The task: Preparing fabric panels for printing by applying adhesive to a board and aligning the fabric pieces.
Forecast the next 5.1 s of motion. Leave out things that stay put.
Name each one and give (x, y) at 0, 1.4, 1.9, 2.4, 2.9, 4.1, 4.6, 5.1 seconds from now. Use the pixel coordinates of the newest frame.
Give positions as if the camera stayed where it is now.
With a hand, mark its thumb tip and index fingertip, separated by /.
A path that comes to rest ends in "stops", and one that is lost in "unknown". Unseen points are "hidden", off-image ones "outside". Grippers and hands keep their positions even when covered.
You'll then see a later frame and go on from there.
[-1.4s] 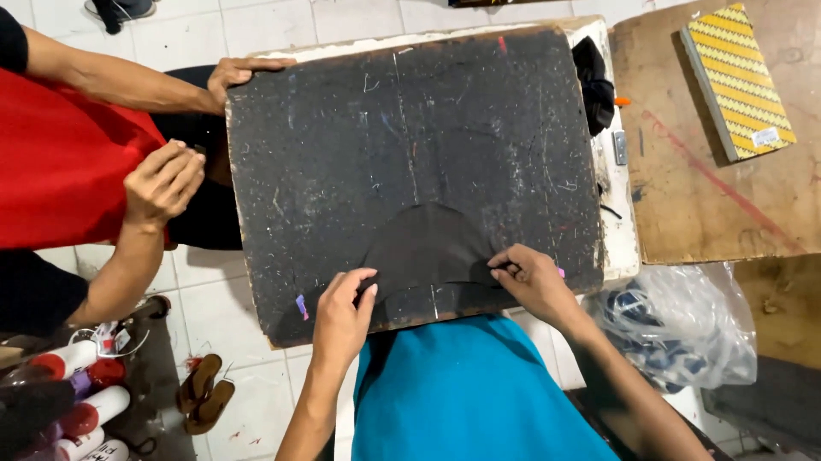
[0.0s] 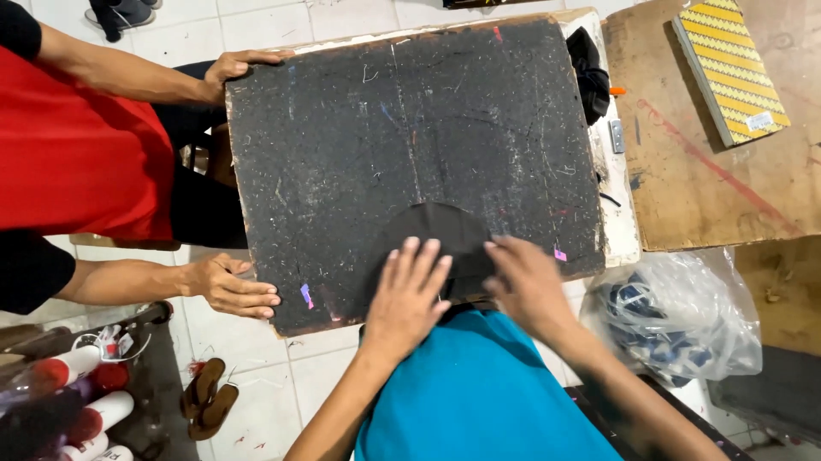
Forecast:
black semicircular fabric panel: (436, 243) (457, 240) (450, 230) (435, 238) (445, 174) (413, 168) stops
left hand: (442, 301)/(443, 260) (469, 255)/(448, 208) (401, 232)/(379, 218) (389, 248)/(385, 256) (376, 173)/(389, 163) (355, 203)/(354, 201) (356, 208)/(350, 211) (383, 238)/(351, 198)
right hand: (492, 286)/(487, 252) (646, 154)/(639, 156) (513, 229)/(509, 204) (484, 227)/(490, 229) (504, 174)/(493, 170) (488, 194)/(484, 188) (485, 194)/(486, 186) (440, 201)/(461, 145)

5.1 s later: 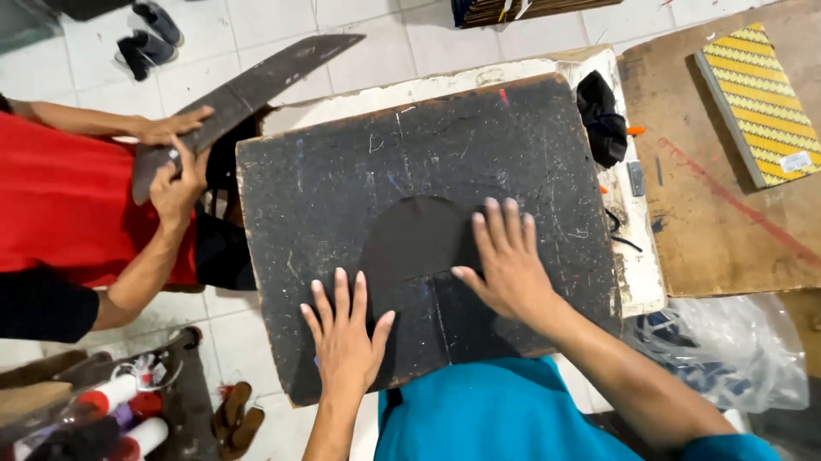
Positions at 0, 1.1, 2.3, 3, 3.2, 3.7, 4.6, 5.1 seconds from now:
black semicircular fabric panel: (421, 241) (429, 257) stops
navy cord with orange tag: (617, 227) (574, 194) hidden (532, 227) (533, 243) (523, 231) stops
bundle of black fabric panels: (602, 119) (602, 119) (602, 119) (602, 119) (602, 119) (602, 119) (637, 163) (707, 368)
navy cord with orange tag: (618, 127) (618, 127) (618, 127) (618, 127) (618, 127) (618, 127) (624, 154) (697, 372)
left hand: (393, 314)/(361, 274) (512, 243)/(482, 194) (516, 264)/(469, 201) (488, 250)/(467, 209) (473, 241)/(458, 205) (484, 244)/(459, 207) (492, 240)/(466, 207) (669, 374)/(653, 363)
right hand: (450, 275)/(470, 219) (612, 202)/(605, 191) outside (582, 355)/(575, 344) (582, 397)/(576, 386) (637, 371)/(628, 345) (648, 167)/(642, 178) (756, 418)/(725, 361)

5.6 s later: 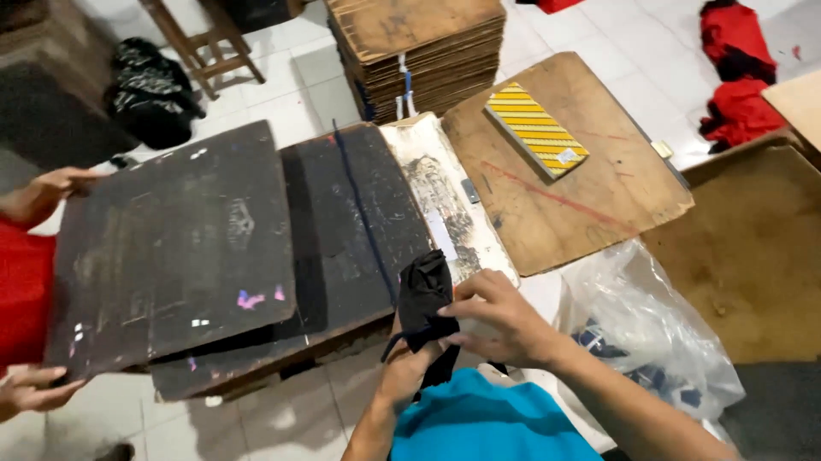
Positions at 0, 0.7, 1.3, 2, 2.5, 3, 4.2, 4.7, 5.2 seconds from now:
bundle of black fabric panels: (426, 307) (497, 331) (524, 314) (327, 310) (274, 313) (352, 300) (501, 238) (507, 260) (529, 219)
navy cord with orange tag: (417, 333) (576, 320) (528, 327) (418, 290) (528, 184) (609, 106) (536, 196) stops
left hand: (442, 336)/(434, 306) (501, 340)/(473, 318) (524, 330)/(495, 301) (309, 332)/(361, 315) (273, 326)/(297, 301) (345, 322)/(339, 299) (504, 236)/(464, 227) (489, 236)/(486, 226) (399, 279)/(393, 271)
right hand: (454, 330)/(444, 306) (646, 312)/(626, 323) (548, 320)/(541, 304) (460, 254)/(464, 273) unknown

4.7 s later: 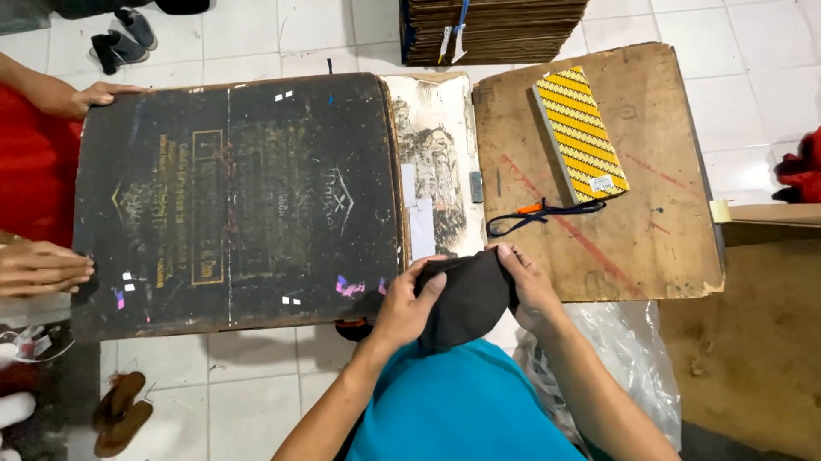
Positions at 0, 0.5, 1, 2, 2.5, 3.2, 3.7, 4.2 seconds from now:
bundle of black fabric panels: (464, 298) (510, 254) (465, 265) (459, 268) (464, 259) (452, 263) stops
left hand: (445, 276)/(450, 259) (324, 297)/(327, 280) (321, 325)/(322, 309) (339, 338)/(338, 321) (322, 350)/(323, 333) (329, 341)/(330, 325) (341, 331)/(341, 314) (324, 337)/(328, 317)
right hand: (498, 246)/(488, 246) (544, 221)/(532, 219) (510, 261)/(509, 255) (463, 273)/(483, 257) (476, 273)/(471, 244) (506, 277)/(503, 274) (471, 293)/(472, 289) (464, 253)/(470, 258)

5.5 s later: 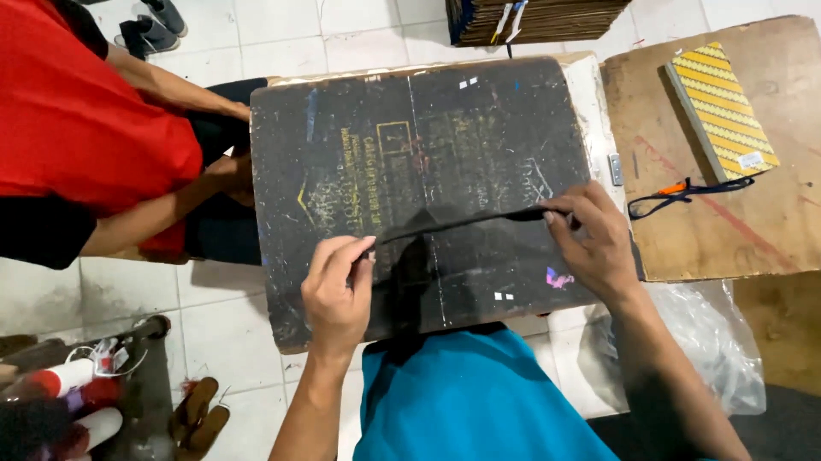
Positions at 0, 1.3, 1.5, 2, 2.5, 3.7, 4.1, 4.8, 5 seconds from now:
black semicircular fabric panel: (459, 223) (444, 252) (445, 261) (443, 268) (441, 268) (438, 267) (440, 267) (436, 269) (443, 268)
left hand: (365, 255)/(373, 242) (379, 279)/(385, 273) (379, 291)/(385, 283) (375, 300)/(380, 292) (378, 303)/(375, 290) (420, 313)/(414, 279) (454, 323)/(436, 274) (376, 306)/(327, 281) (393, 293)/(377, 268)
right hand: (546, 215)/(539, 204) (519, 268)/(508, 263) (519, 277)/(511, 273) (517, 291)/(511, 283) (449, 325)/(435, 275) (462, 340)/(445, 289) (466, 352)/(454, 291) (434, 312)/(416, 259) (460, 348)/(437, 316)

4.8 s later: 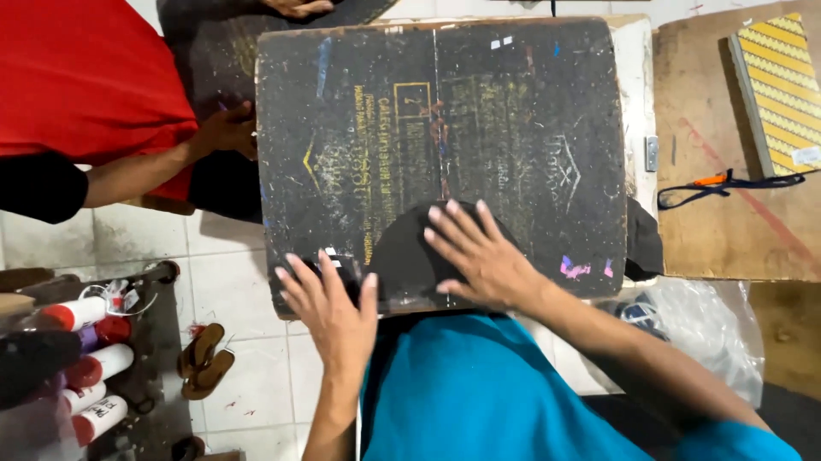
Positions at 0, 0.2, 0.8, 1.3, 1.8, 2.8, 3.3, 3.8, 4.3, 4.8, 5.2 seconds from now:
black semicircular fabric panel: hidden hidden hidden hidden hidden hidden (642, 239) (713, 190) (735, 235) (552, 269) (502, 243)
left hand: (379, 282)/(330, 252) (397, 271)/(383, 243) (465, 286)/(458, 236) (433, 269)/(406, 224) (435, 269)/(404, 225) (552, 244)/(518, 196) (554, 244)/(523, 195) (561, 254)/(519, 196) (555, 249)/(515, 196) (537, 285)/(521, 203) (493, 251)/(491, 235)
right hand: (438, 294)/(425, 237) (462, 335)/(442, 299) (486, 320)/(482, 267) (429, 256)/(423, 205) (496, 327)/(477, 294) (668, 265)/(664, 255) (660, 272)/(664, 265) (724, 199)/(720, 193) (767, 195)/(763, 182) (591, 266)/(577, 250) (557, 246)/(544, 235)

